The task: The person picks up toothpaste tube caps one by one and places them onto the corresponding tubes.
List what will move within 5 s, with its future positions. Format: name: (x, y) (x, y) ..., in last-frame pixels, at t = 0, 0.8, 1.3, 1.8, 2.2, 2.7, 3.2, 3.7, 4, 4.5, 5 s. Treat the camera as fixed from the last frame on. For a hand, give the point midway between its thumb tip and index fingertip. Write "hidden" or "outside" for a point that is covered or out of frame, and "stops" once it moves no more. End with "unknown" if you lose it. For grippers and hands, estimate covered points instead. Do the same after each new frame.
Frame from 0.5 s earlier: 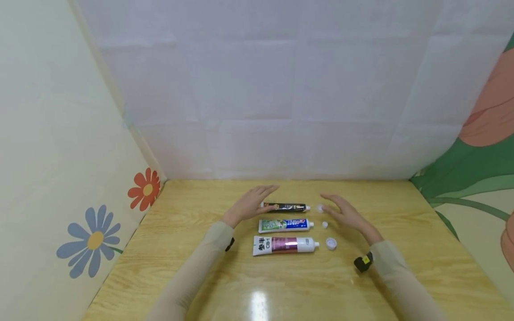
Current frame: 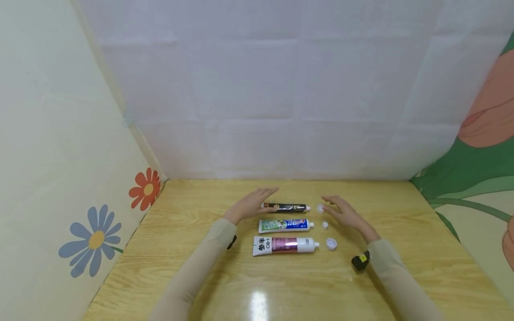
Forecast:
left hand: (267, 199) (269, 201) (271, 203) (271, 206) (272, 209) (274, 210) (274, 210) (272, 209) (273, 208) stops

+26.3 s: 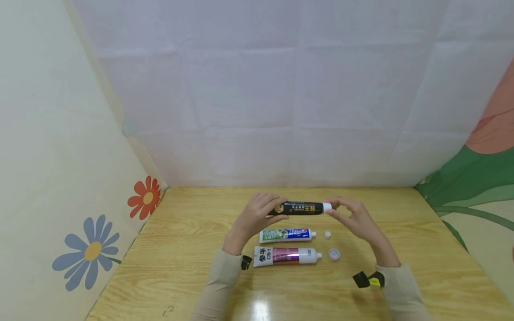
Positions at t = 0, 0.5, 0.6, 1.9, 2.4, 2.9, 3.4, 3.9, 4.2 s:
left hand: (279, 211) (278, 210) (278, 210) (273, 210) (270, 209) stops

